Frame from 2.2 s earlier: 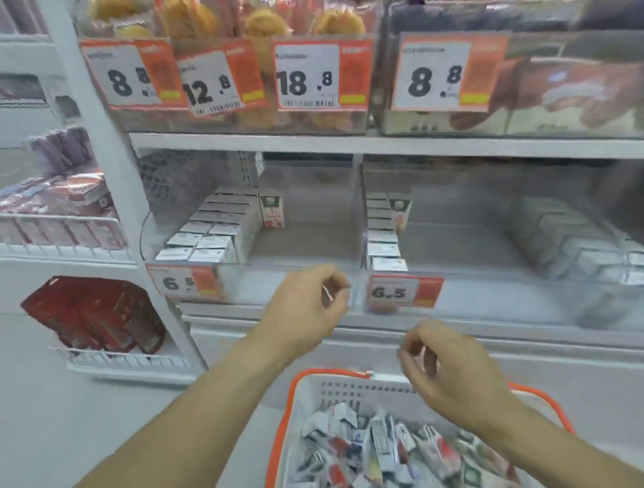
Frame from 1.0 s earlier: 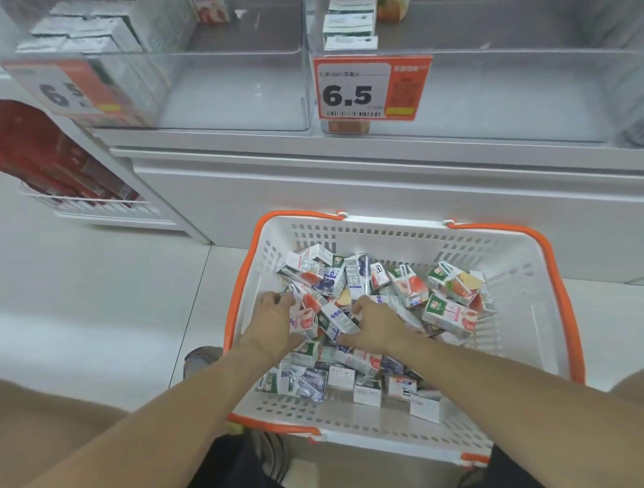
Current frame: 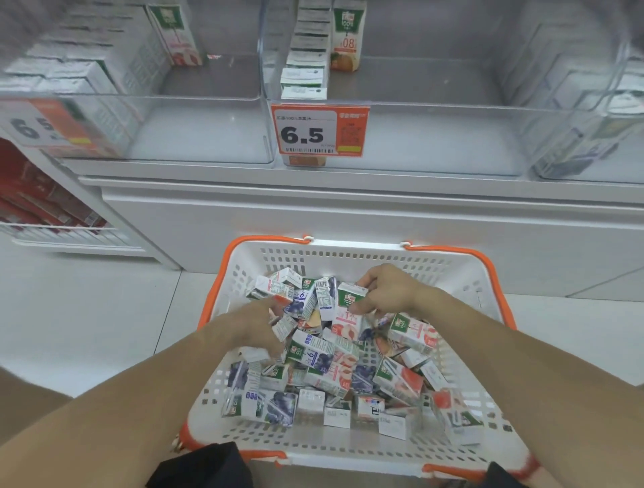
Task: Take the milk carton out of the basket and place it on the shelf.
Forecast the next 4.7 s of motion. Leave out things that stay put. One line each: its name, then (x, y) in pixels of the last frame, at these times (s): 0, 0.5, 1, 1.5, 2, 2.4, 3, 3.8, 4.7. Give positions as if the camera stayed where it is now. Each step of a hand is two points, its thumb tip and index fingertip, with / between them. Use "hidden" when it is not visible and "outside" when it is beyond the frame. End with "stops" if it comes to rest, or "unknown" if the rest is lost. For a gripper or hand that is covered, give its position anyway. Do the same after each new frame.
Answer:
peach juice carton: (348, 311) (379, 245) (317, 141) (190, 33) (175, 41) stops
purple grape juice carton: (284, 327) (328, 268) (247, 149) (107, 130) (139, 109) (177, 48) (421, 139) outside (624, 146)
left hand: (278, 356)/(284, 317) (363, 259)/(373, 238) (292, 147)/(286, 101) (41, 61)/(53, 86) (62, 37)/(75, 53) (170, 54)/outside (420, 167)/(430, 78) (640, 134)/(628, 3) (619, 121)/(642, 34)
right hand: (352, 314)/(358, 297) (404, 225)/(396, 197) (312, 87)/(316, 71) (160, 21)/outside (154, 17)/outside (194, 51)/(216, 136) (484, 121)/(472, 109) outside outside

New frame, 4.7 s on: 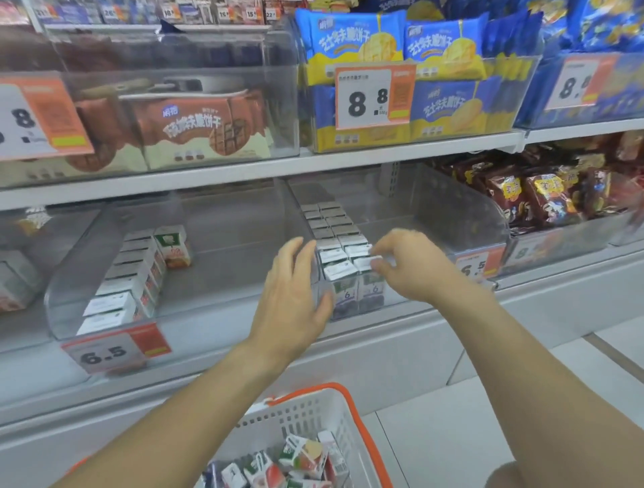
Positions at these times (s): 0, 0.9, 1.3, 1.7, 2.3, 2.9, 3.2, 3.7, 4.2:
peach juice carton: hidden outside outside outside (109, 433) outside outside outside outside
left hand: (329, 287)/(314, 242) outside outside outside (42, 459)/(80, 447) outside outside outside outside/(2, 386)
right hand: (373, 257)/(372, 256) outside/(301, 474) outside outside outside/(107, 410) outside outside outside outside/(18, 387)

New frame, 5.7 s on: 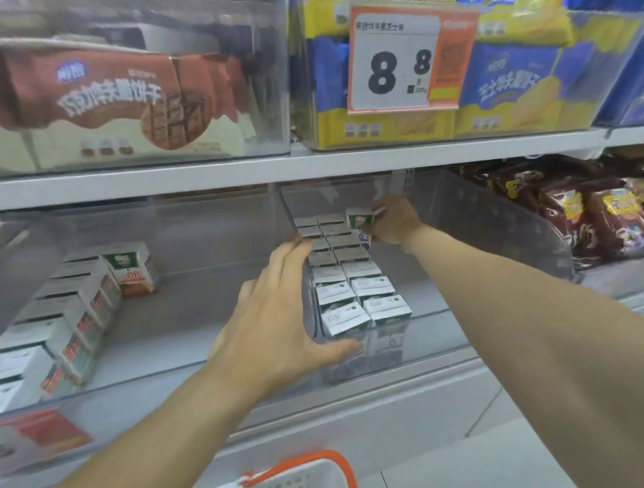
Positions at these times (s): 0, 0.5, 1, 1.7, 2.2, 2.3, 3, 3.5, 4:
orange juice carton: hidden hidden hidden hidden hidden hidden outside outside (148, 411)
left hand: (368, 342)/(313, 229) (369, 343)/(313, 236) outside outside outside outside outside outside outside
right hand: (361, 229)/(370, 214) (396, 242)/(393, 235) outside outside outside outside outside outside outside/(91, 464)

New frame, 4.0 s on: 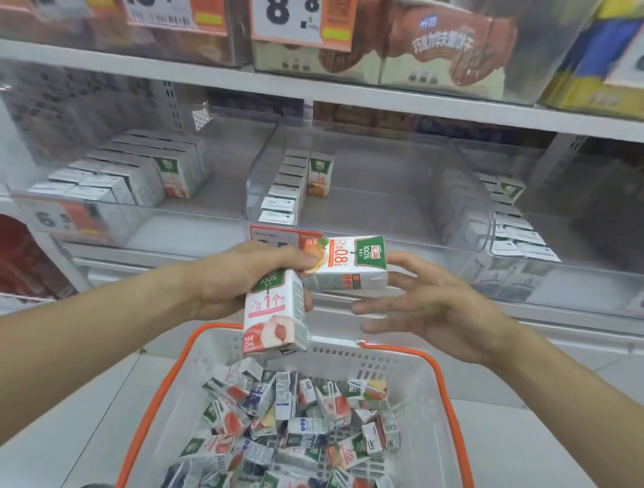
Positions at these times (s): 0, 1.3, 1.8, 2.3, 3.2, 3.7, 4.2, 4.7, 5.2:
orange juice carton: (344, 263) (319, 184) stops
peach juice carton: (274, 312) (210, 241) (156, 192) (161, 177) (164, 185) stops
peach juice carton: outside outside outside outside outside outside outside (285, 465) (293, 332)
purple grape juice carton: hidden hidden hidden hidden hidden hidden (229, 472) (223, 452) (239, 352)
left hand: (322, 272)/(316, 283) (191, 174)/(206, 193) (111, 133)/(129, 154) (130, 227)/(108, 190) (243, 326)/(241, 324) outside/(209, 452) (232, 468)/(223, 457) (229, 413)/(235, 450) (244, 316)/(280, 343)
right hand: (386, 303)/(361, 260) (290, 185)/(285, 176) (155, 187)/(173, 160) (163, 173)/(168, 153) (271, 388)/(268, 381) outside outside/(302, 473) outside/(308, 476) (295, 352)/(312, 347)

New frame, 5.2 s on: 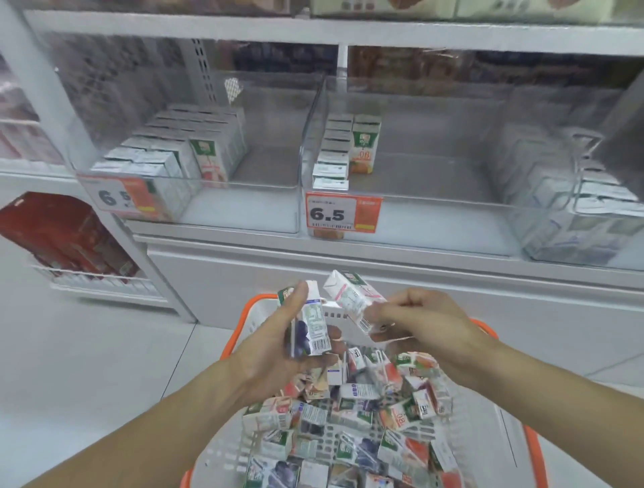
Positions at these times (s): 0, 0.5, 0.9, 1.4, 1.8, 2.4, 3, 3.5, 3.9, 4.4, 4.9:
peach juice carton: (357, 300) (317, 276) (272, 264) (194, 161) stops
purple grape juice carton: (305, 320) (260, 259) (202, 259) (137, 234) (161, 229) (368, 246) outside (594, 155) (584, 151) (597, 152) (597, 152)
left hand: (309, 285)/(342, 311) (306, 286)/(318, 257) (226, 293)/(256, 268) (159, 245)/(137, 236) (172, 238)/(164, 222) (375, 228)/(382, 242) (621, 223)/(613, 108) (617, 221)/(596, 122) (617, 221)/(598, 122) (619, 217)/(585, 130) (351, 397)/(351, 396)
right hand: (363, 320)/(375, 315) (338, 286)/(342, 287) (285, 256)/(298, 237) (198, 164)/(215, 146) (198, 142)/(211, 121) (404, 262)/(394, 227) outside (588, 153)/(606, 131) (581, 168)/(596, 143) outside (435, 394)/(438, 385)

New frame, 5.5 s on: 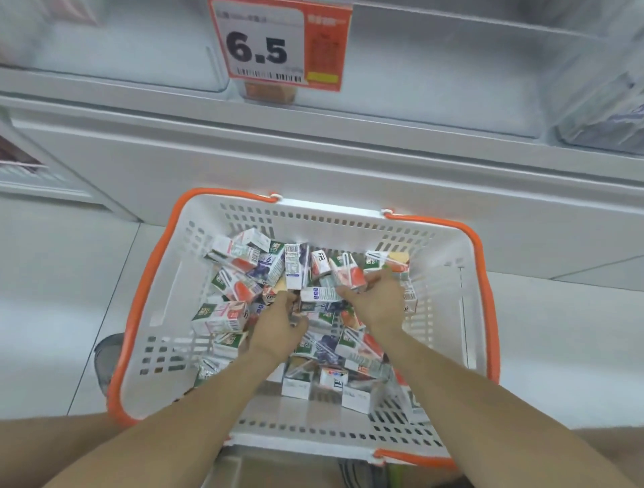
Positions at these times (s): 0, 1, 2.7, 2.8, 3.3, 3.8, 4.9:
peach juice carton: (348, 273) (382, 302) outside outside outside outside hidden
purple grape juice carton: (321, 295) (326, 303) outside outside outside outside outside
left hand: (305, 317)/(295, 297) (333, 302)/(314, 293) outside outside outside outside outside
right hand: (338, 284)/(364, 281) (381, 312)/(399, 301) outside outside outside outside outside

